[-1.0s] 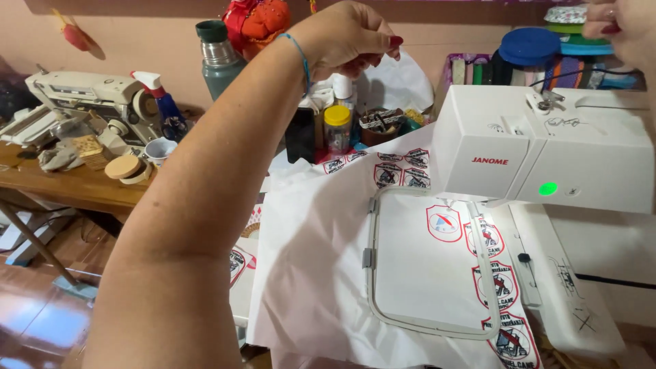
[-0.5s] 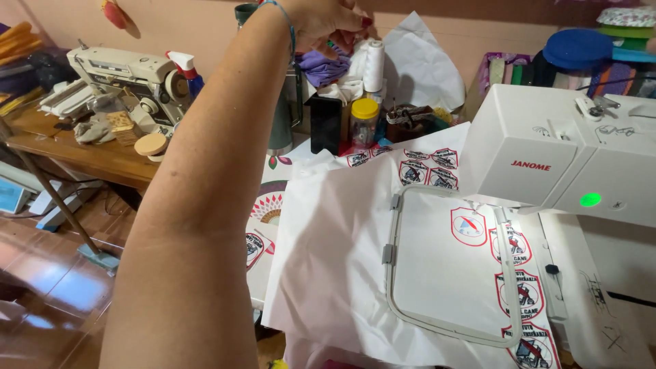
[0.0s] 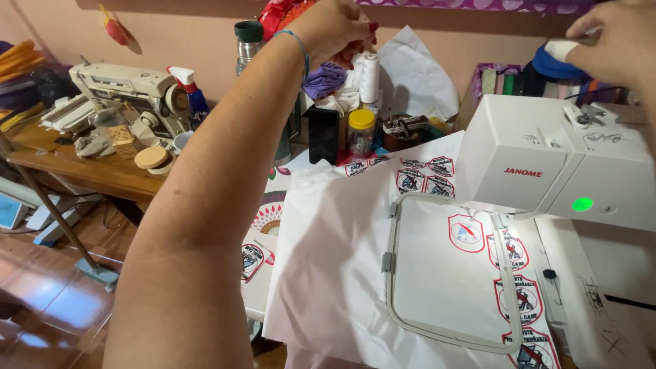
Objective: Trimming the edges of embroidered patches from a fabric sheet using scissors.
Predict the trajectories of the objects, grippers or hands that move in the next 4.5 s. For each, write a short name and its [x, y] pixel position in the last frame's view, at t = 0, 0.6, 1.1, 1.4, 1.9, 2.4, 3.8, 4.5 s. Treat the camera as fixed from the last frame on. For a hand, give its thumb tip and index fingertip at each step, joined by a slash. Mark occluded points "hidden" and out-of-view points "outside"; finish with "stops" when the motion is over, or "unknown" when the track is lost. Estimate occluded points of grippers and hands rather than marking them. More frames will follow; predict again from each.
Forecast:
thin embroidery thread: hidden [530, 38] [566, 106] [606, 94] [591, 96] [561, 151] [574, 148] [548, 115]
left hand: [376, 26]/[372, 45] [508, 41]/[509, 49] [543, 109]/[549, 107] [580, 95]/[577, 97] [562, 96]/[557, 96] [540, 151]/[546, 150] [543, 204]/[598, 154] [530, 93]/[528, 88]
right hand: [547, 49]/[562, 38] [554, 35]/[545, 27] [603, 115]/[572, 120] [618, 112]/[594, 112] [630, 112]/[593, 109] [632, 118]/[599, 97] [632, 114]/[602, 91] [636, 123]/[598, 102]

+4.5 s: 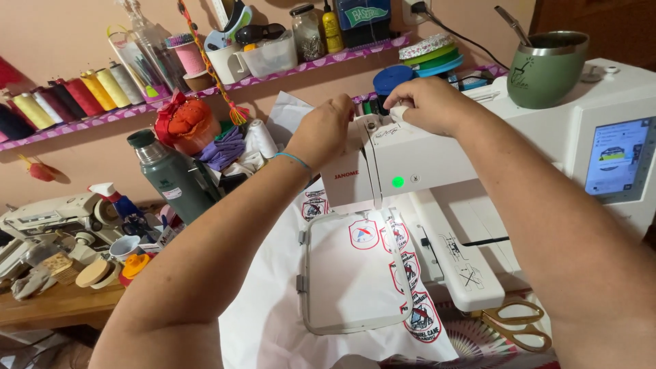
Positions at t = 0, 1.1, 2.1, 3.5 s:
thin embroidery thread: [367, 128] [377, 184] [362, 129] hidden
left hand: [350, 117]/[348, 114] [367, 237]/[374, 239] [331, 117]/[343, 117] [325, 241]/[332, 239]
right hand: [414, 116]/[391, 109] [414, 116]/[387, 113] [409, 119]/[390, 109] [385, 227]/[359, 221]

